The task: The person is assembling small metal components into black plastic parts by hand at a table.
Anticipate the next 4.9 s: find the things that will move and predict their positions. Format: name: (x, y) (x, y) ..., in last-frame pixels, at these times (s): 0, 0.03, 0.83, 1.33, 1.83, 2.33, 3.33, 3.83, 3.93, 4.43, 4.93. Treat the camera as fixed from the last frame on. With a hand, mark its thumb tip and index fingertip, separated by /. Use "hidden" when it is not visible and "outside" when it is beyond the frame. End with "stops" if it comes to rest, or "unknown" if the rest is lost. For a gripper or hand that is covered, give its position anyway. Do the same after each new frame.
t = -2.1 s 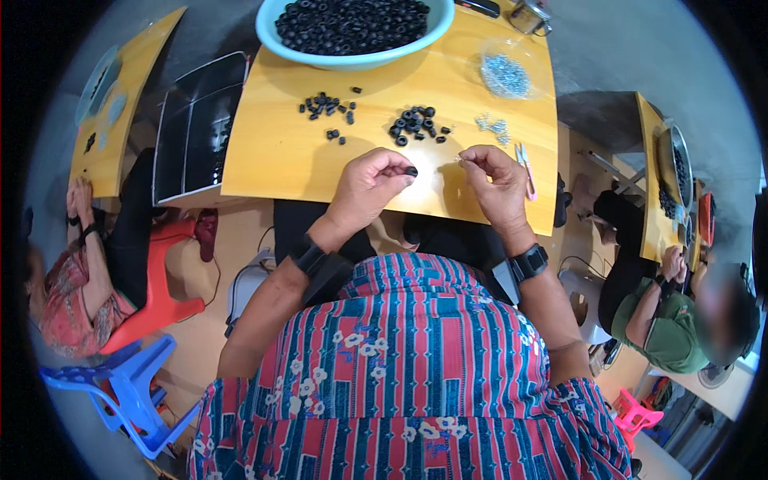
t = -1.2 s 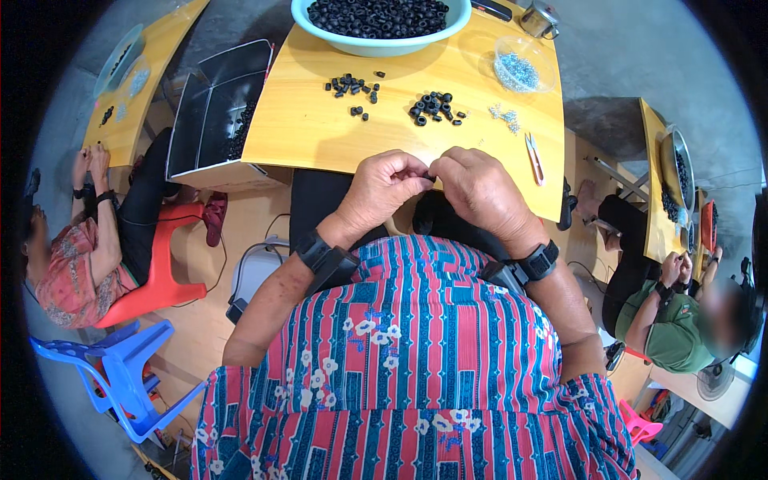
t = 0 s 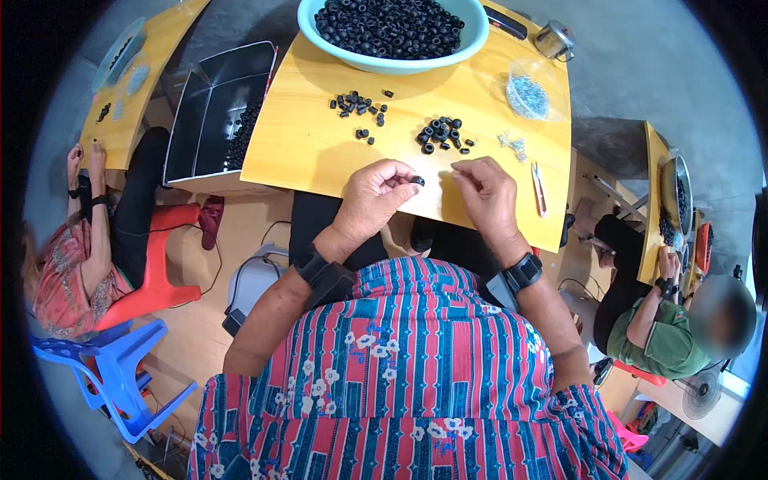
round black plastic cap: (418, 180) (418, 181) (420, 183) (423, 181) (422, 197) (425, 198) (426, 200) stops
small black plastic insert: (444, 145) (444, 145) (446, 156) (443, 186) (434, 193) (435, 194) (433, 195) (431, 195) (430, 196) hidden hidden
left hand: (417, 189)/(417, 181) (416, 189)/(416, 181) (417, 190)/(419, 183) (416, 190)/(420, 183) (418, 206)/(421, 197) (420, 208)/(423, 198) (421, 208)/(425, 200) (421, 208)/(424, 200) (420, 208)/(424, 200) (423, 209)/(422, 202) (422, 213)/(423, 206)
right hand: (452, 181)/(455, 171) (456, 175)/(460, 166) (448, 165)/(445, 149) (448, 189)/(441, 181) (442, 194)/(434, 182) (441, 193)/(434, 181) (440, 193)/(430, 186) (437, 194)/(429, 187) (436, 194)/(429, 189) stops

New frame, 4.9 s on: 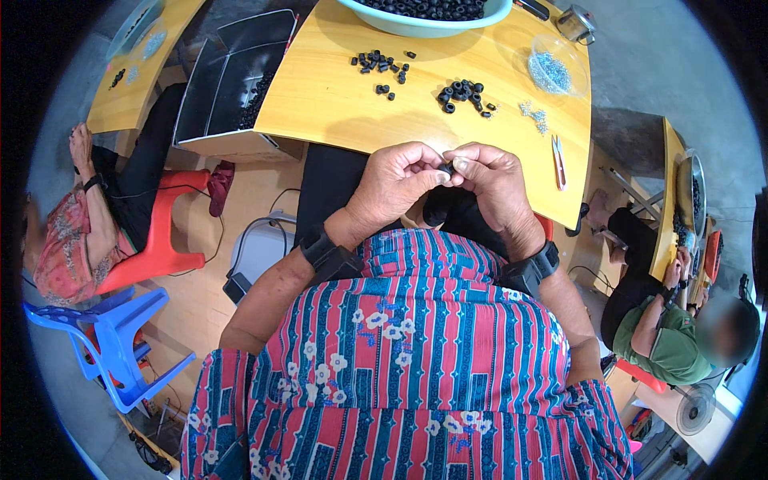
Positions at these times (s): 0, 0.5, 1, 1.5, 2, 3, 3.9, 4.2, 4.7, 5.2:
left hand: (441, 177)/(442, 171) (439, 175)/(440, 166) (440, 174)/(442, 161) (443, 177)/(447, 144) (449, 182)/(456, 147) (446, 174)/(452, 144) (419, 156)/(436, 140) (420, 162)/(435, 146) (426, 167)/(441, 148) (430, 168)/(444, 151)
right hand: (456, 161)/(447, 158) (459, 158)/(449, 160) (457, 157)/(445, 173) (446, 163)/(436, 163) (451, 175)/(443, 155) (452, 168)/(442, 150) (589, 247)/(583, 244) (577, 234)/(579, 230) (495, 123)/(498, 116) (474, 115)/(485, 106)

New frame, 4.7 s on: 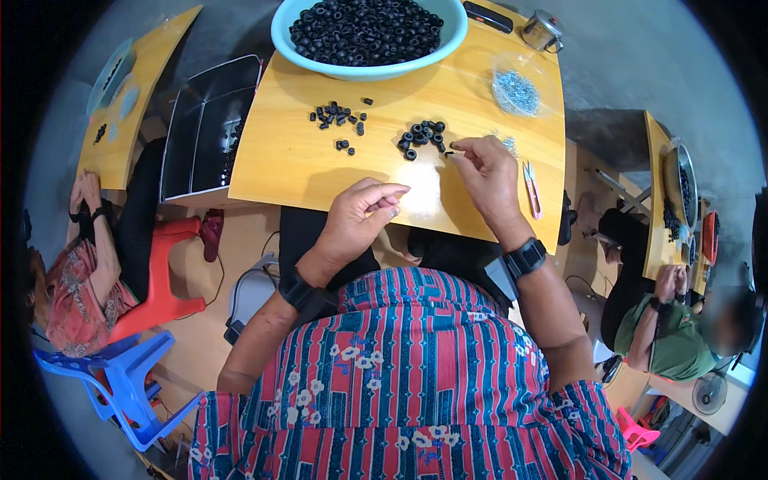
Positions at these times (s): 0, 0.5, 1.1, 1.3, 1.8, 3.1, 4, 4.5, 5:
round black plastic cap: hidden (440, 140) (425, 184) (419, 194) (417, 201) (406, 201) (407, 201) (411, 209) (412, 211)
small silver metal component: hidden hidden hidden hidden hidden hidden (431, 184) (415, 196) hidden
left hand: (393, 211)/(405, 191) (396, 213)/(408, 194) (398, 202)/(406, 188) (403, 204)/(413, 194) (406, 209)/(418, 200) (403, 206)/(409, 199) (404, 206)/(411, 197) (408, 218)/(411, 204) (408, 220)/(411, 208)
right hand: (457, 157)/(460, 148) (437, 149)/(448, 138) (424, 197)/(423, 174) (418, 209)/(418, 185) (419, 211)/(424, 196) (464, 160)/(462, 160) (440, 195)/(439, 192) (423, 212)/(418, 191) (424, 209)/(418, 191)

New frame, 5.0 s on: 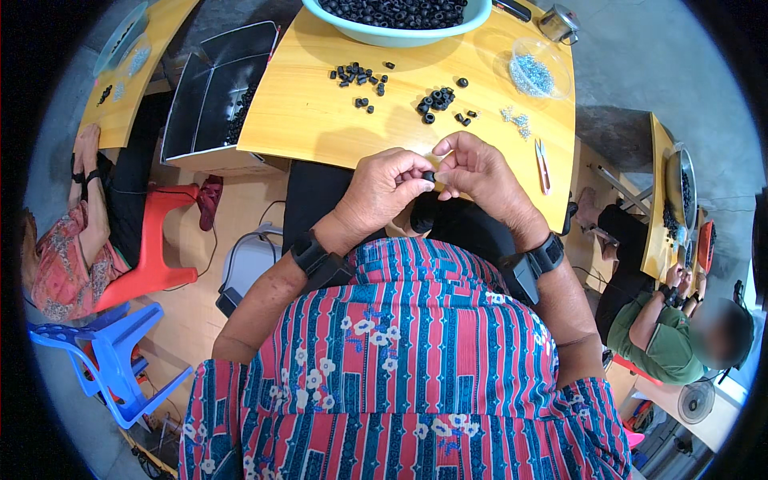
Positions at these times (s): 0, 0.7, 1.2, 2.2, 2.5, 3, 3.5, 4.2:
round black plastic cap: (428, 176) (428, 169) (424, 167) (424, 167) (423, 165) (417, 166) (424, 170) (425, 172)
small black plastic insert: (466, 121) (466, 121) (466, 121) (468, 130) (469, 136) (457, 148) (437, 160) (430, 163)
right hand: (441, 175)/(436, 157) (440, 160)/(431, 156) (434, 164)/(431, 154) (471, 138)/(472, 132) (465, 146)/(470, 139) (460, 149)/(452, 140) (446, 157)/(433, 152) (438, 162)/(427, 155)

